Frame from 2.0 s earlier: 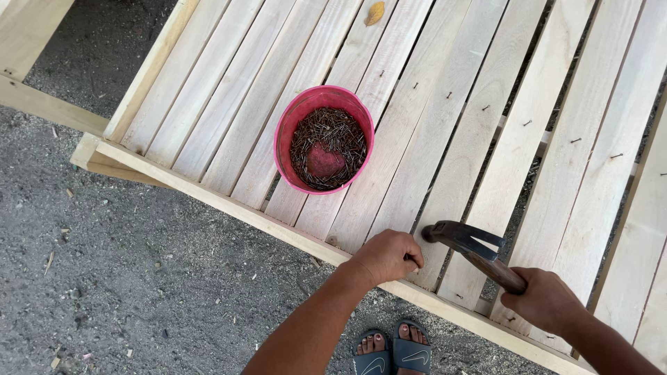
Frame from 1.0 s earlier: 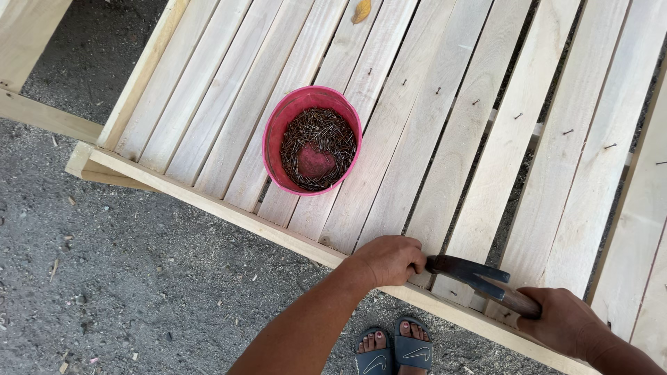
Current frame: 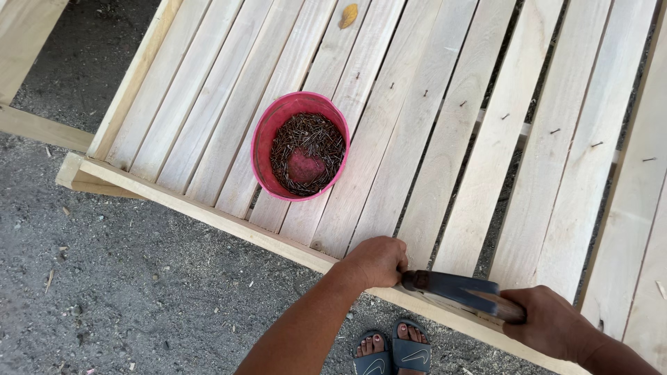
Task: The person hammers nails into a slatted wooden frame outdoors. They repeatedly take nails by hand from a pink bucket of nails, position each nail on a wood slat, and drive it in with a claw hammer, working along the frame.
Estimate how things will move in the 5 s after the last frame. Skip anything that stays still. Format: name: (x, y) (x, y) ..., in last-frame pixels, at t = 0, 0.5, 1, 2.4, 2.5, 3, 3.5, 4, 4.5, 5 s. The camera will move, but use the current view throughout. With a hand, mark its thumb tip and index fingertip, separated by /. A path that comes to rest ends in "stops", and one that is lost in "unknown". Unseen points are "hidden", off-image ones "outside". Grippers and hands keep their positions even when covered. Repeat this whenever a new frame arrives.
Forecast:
claw hammer with wooden handle: (466, 292) (485, 289) (484, 290) (480, 283) (479, 285) (461, 251) (457, 240) (479, 256) (490, 260) (486, 262)
left hand: (394, 280)/(400, 275) (394, 259)/(398, 260) (396, 256)/(404, 259) (322, 172)/(323, 162) (326, 178)/(320, 163) (337, 179)/(333, 158) (342, 171)/(320, 140) (348, 164)/(330, 123) (302, 152)/(305, 147) (305, 157)/(305, 154)
right hand: (507, 327)/(499, 311) (508, 323)/(517, 317) (508, 319)/(493, 300) (517, 318)/(528, 313) (517, 318)/(525, 315) (502, 284)/(500, 272) (492, 276)/(490, 264) (513, 294)/(506, 280) (516, 302)/(516, 289) (514, 297)/(514, 277)

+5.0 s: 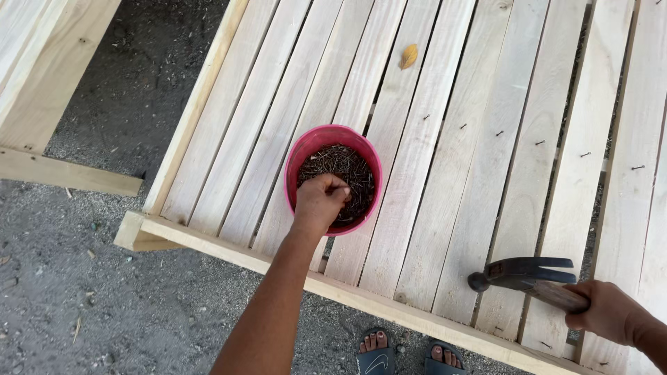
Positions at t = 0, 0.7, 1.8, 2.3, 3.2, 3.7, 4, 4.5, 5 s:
claw hammer with wooden handle: (532, 283) (520, 273) (512, 317) (511, 321) (526, 336) (500, 303) (547, 309) (538, 312) (527, 320)
small dark nail: (340, 189) (358, 191) (434, 296) (435, 300) (444, 306) (444, 306) (444, 306) hidden hidden
left hand: (349, 190)/(347, 187) (358, 198)/(360, 190) (438, 301)/(442, 304) (433, 308)/(437, 308) (427, 277)/(434, 277) (344, 194)/(341, 172) (352, 190)/(350, 171) (435, 305)/(453, 311) (438, 307)/(444, 304)
right hand: (569, 321)/(563, 298) (561, 315)/(554, 292) (558, 355)/(548, 332) (559, 356)/(553, 337) (538, 346)/(534, 318) (546, 343)/(542, 331) (556, 340)/(548, 318) (567, 350)/(567, 333) (562, 358)/(570, 354)

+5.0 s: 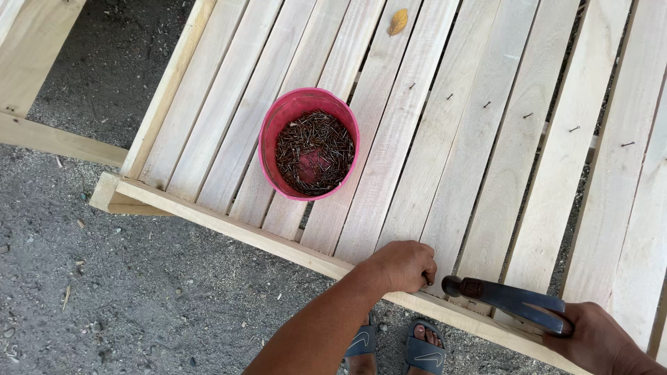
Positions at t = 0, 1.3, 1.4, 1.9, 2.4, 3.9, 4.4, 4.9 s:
claw hammer with wooden handle: (511, 303) (493, 290) (517, 290) (513, 294) (473, 274) (458, 214) stops
left hand: (421, 286)/(427, 284) (407, 245)/(410, 246) (408, 243)/(411, 245) (349, 160)/(351, 153) (332, 166)/(329, 146) (335, 168)/(337, 161) (322, 166)/(333, 159) (324, 168)/(332, 157)
right hand: (542, 341)/(550, 337) (535, 329)/(528, 313) (522, 324)/(522, 304) (523, 318)/(521, 295) (509, 312)/(506, 301) (485, 254)/(487, 239) stops

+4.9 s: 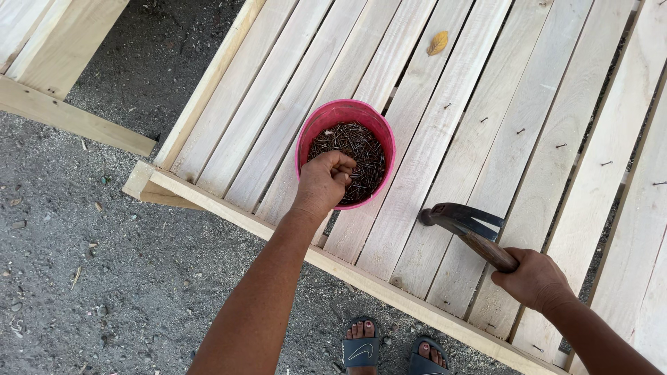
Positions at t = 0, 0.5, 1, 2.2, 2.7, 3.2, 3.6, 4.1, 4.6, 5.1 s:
claw hammer with wooden handle: (471, 233) (469, 234) (468, 235) (466, 235) (464, 238) (466, 239) (467, 238) (464, 237) (493, 286) (492, 304)
small pale wood chip: (328, 132) (328, 132) (328, 132) (328, 132) (345, 155) (359, 174) (346, 190) (354, 174) stops
small dark nail: hidden hidden hidden hidden hidden hidden hidden (349, 173) (408, 272) (406, 273)
left hand: (346, 175)/(355, 166) (349, 170)/(352, 144) (341, 170)/(343, 158) (356, 172)/(327, 126) (340, 172)/(342, 148) (355, 184)/(358, 176) (346, 189)/(358, 168) (347, 170)/(351, 165) (408, 270)/(414, 270) (408, 281)/(410, 281)
right hand: (496, 277)/(499, 261) (494, 277)/(498, 261) (492, 277)/(495, 263) (492, 277)/(496, 264) (492, 279)/(495, 269) (492, 280)/(496, 268) (492, 277)/(497, 264) (491, 277)/(495, 265) (532, 336)/(530, 324) (532, 352)/(528, 332)

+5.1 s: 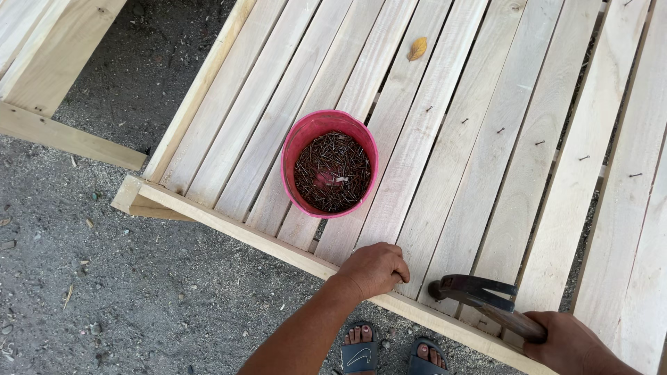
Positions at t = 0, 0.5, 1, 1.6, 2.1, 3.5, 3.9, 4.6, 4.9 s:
claw hammer with wooden handle: (487, 302) (473, 299) (459, 297) (453, 290) (454, 273) (465, 274) (448, 216) (466, 219) (468, 223)
small pale wood chip: (342, 179) (342, 179) (342, 179) (342, 179) (342, 179) (342, 179) (350, 183) (329, 156) (302, 141)
left hand: (403, 283)/(404, 283) (398, 287)/(401, 282) (395, 289)/(398, 281) (385, 258)/(391, 262) (388, 259)/(394, 261) (336, 183)/(348, 165) (345, 187)/(350, 184) (333, 162)/(338, 164) (257, 136)/(250, 131)
right hand: (528, 348)/(524, 328) (511, 341)/(509, 327) (499, 333)/(492, 313) (500, 332)/(496, 320) (491, 321)/(492, 316) (502, 320)/(498, 305) (470, 264)/(472, 253) (483, 270)/(490, 269) (486, 273)/(493, 273)

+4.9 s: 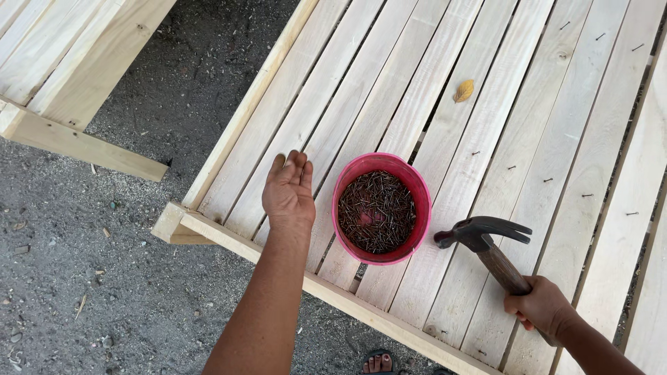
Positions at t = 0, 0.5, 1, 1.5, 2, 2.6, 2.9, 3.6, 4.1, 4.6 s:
claw hammer with wooden handle: (491, 254) (488, 254) (476, 256) (476, 250) (479, 250) (473, 322) (475, 325) (476, 329) (474, 333) (465, 325)
small pale wood chip: (341, 173) (302, 148) stops
small dark nail: hidden hidden hidden (365, 201) (372, 206) (413, 290) (402, 299) stops
left hand: (291, 161)/(282, 155) (395, 204)/(395, 182) (369, 193)/(368, 189) (363, 197)/(370, 188) (372, 210)/(379, 200) (414, 299)/(421, 299) (401, 310)/(405, 310) (400, 315)/(406, 315) (400, 314)/(407, 313) (396, 306)/(404, 302)
right hand: (508, 307)/(516, 307) (506, 309)/(512, 310) (495, 308)/(502, 310) (495, 303)/(501, 305) (496, 303)/(501, 305) (517, 359)/(511, 345) (514, 363)/(508, 344) (513, 373)/(510, 350) (510, 372)/(504, 349) (506, 369)/(502, 351)

